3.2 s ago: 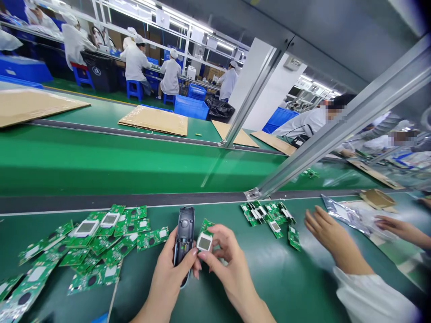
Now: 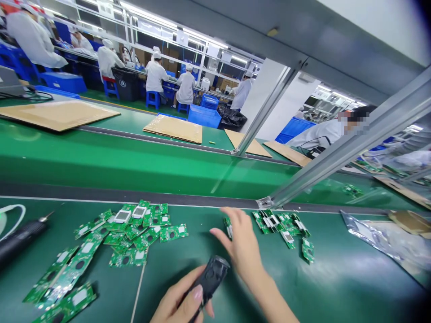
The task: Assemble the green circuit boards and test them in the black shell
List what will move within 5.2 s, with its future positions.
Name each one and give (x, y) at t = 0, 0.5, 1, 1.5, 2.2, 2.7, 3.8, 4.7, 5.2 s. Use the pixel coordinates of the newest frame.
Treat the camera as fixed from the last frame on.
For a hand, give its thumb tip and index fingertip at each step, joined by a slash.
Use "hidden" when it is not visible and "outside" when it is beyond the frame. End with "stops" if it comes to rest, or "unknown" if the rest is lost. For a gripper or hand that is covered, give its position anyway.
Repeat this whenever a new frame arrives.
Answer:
black plastic shell: (207, 283) (171, 244) (172, 239) (179, 254) (179, 257) (184, 253) (186, 260) (185, 262) (185, 265)
green circuit board with display: (174, 232) (201, 226) (185, 228) (186, 227) (187, 229) (194, 231) (223, 229) hidden hidden
green circuit board with display: hidden hidden hidden hidden hidden hidden (173, 218) (195, 240) (194, 238)
left hand: (199, 284)/(212, 267) (178, 242)/(174, 226) (180, 236)/(176, 222) (181, 234)/(191, 232) (179, 237)/(192, 229) (182, 245)/(183, 228) (178, 240)/(198, 285) (185, 237)/(200, 251) (190, 239)/(199, 259)
right hand: (213, 227)/(218, 210) (203, 216)/(202, 227) (184, 234)/(187, 222) (184, 236)/(185, 227) (183, 240)/(183, 226) (187, 235)/(193, 230) (184, 218)/(179, 219) (195, 220)/(196, 221) (199, 218)/(195, 217)

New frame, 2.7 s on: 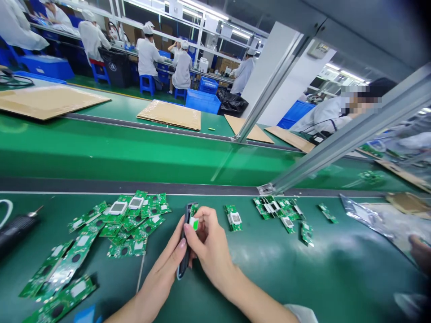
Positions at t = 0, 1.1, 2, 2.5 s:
black plastic shell: (185, 242) (185, 251) (185, 252) (186, 256)
green circuit board with display: (194, 221) (225, 219) hidden hidden
green circuit board with display: hidden (171, 208) (195, 230) (194, 228)
left hand: (182, 236)/(183, 217) (176, 232)/(199, 274) (184, 228)/(201, 240) (189, 230)/(200, 249)
right hand: (186, 225)/(192, 220) (183, 208)/(177, 209) (195, 211)/(196, 211) (199, 208)/(194, 207)

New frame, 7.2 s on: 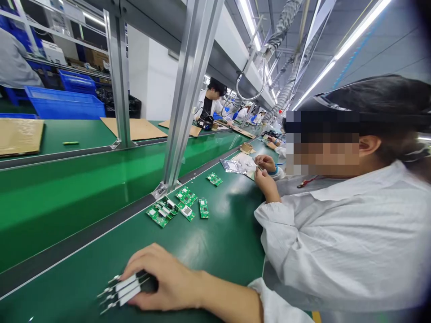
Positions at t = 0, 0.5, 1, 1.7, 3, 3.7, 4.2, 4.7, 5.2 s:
stack of green circuit boards: (125, 290) (183, 243) (192, 258) (194, 256) stops
green circuit board with display: (186, 212) (186, 212) (186, 212) (186, 212) (186, 212) (186, 212) (187, 212) (198, 219) (193, 230)
right hand: (122, 312)/(117, 283) (203, 210)/(203, 201) (209, 209)/(206, 202) (199, 200)/(196, 199) (189, 232)/(185, 227) (192, 230)/(191, 235) (194, 220)/(192, 222) (196, 225)/(199, 219) (195, 227)/(195, 227)

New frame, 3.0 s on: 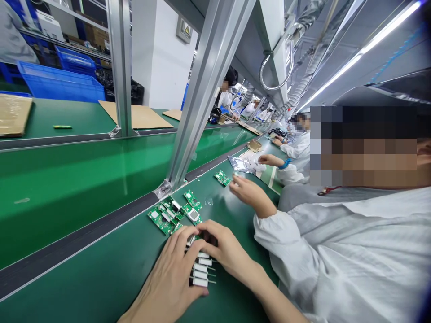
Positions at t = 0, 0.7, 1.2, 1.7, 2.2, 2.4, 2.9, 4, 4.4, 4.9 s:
green circuit board with display: (193, 215) (193, 215) (193, 216) (205, 224) (201, 238) (200, 243) hidden hidden hidden hidden
green circuit board with display: (176, 205) (176, 205) (176, 205) (176, 205) (176, 205) (176, 205) (176, 205) (176, 205) (180, 207) (200, 232)
left hand: (195, 283)/(205, 251) (197, 287)/(208, 232) (197, 288)/(204, 248) (196, 289)/(204, 247) (198, 290)/(200, 225) (199, 290)/(202, 224) (200, 290)/(205, 237) (196, 300)/(206, 242) (191, 295)/(203, 245) (194, 291)/(207, 245)
right hand: (196, 242)/(192, 235) (200, 240)/(199, 245) (203, 228)/(200, 228) (204, 232)/(207, 224) (205, 238)/(203, 235) (203, 242)/(205, 240) (206, 233)/(202, 226) (200, 222)/(193, 223) (184, 212)/(178, 209) (207, 232)/(199, 229)

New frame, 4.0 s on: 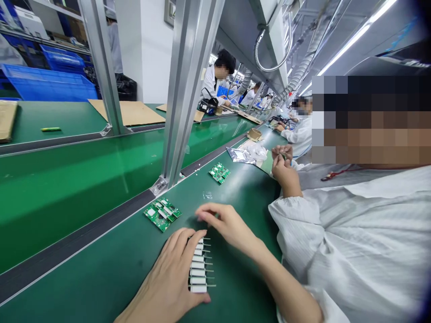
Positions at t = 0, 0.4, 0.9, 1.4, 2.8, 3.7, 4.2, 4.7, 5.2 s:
stack of green circuit boards: (198, 266) (196, 267) (197, 267) (197, 266) (198, 264) (198, 262) (198, 262) (196, 257) (193, 253)
green circuit board with display: (170, 208) (178, 202) (199, 226) hidden hidden hidden hidden hidden hidden
green circuit board with display: (162, 214) (162, 214) (162, 214) (162, 214) (195, 228) hidden hidden hidden hidden
green circuit board with display: (156, 218) (156, 218) (156, 218) (156, 218) (156, 218) (153, 218) (178, 201) (190, 227) hidden
left hand: (198, 292)/(205, 236) (193, 287)/(202, 238) (195, 283)/(205, 238) (198, 295)/(204, 234) (197, 295)/(204, 225) unknown
right hand: (196, 217)/(190, 218) (181, 207)/(175, 205) (206, 226)/(196, 223) (178, 214)/(173, 206) (199, 229)/(197, 228) (161, 230)/(152, 227) (186, 210)/(180, 198) (201, 219)/(192, 223) (207, 218)/(201, 206)

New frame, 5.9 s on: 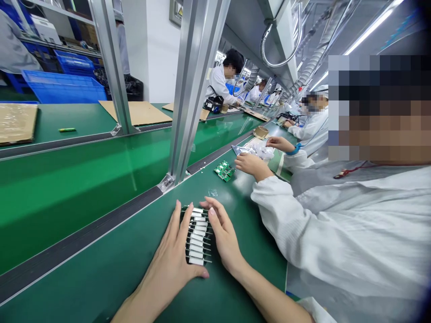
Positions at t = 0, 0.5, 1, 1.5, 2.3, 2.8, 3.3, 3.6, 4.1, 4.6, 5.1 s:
stack of green circuit boards: (197, 237) (198, 236) (200, 222) (208, 189) (202, 193) stops
left hand: (199, 269)/(190, 205) (197, 266)/(194, 207) (199, 252)/(204, 202) (205, 206)/(211, 182) unknown
right hand: (210, 209)/(205, 201) (201, 205)/(193, 198) (207, 196)/(199, 195) (218, 174)/(211, 174) outside outside outside outside/(33, 288) outside unknown

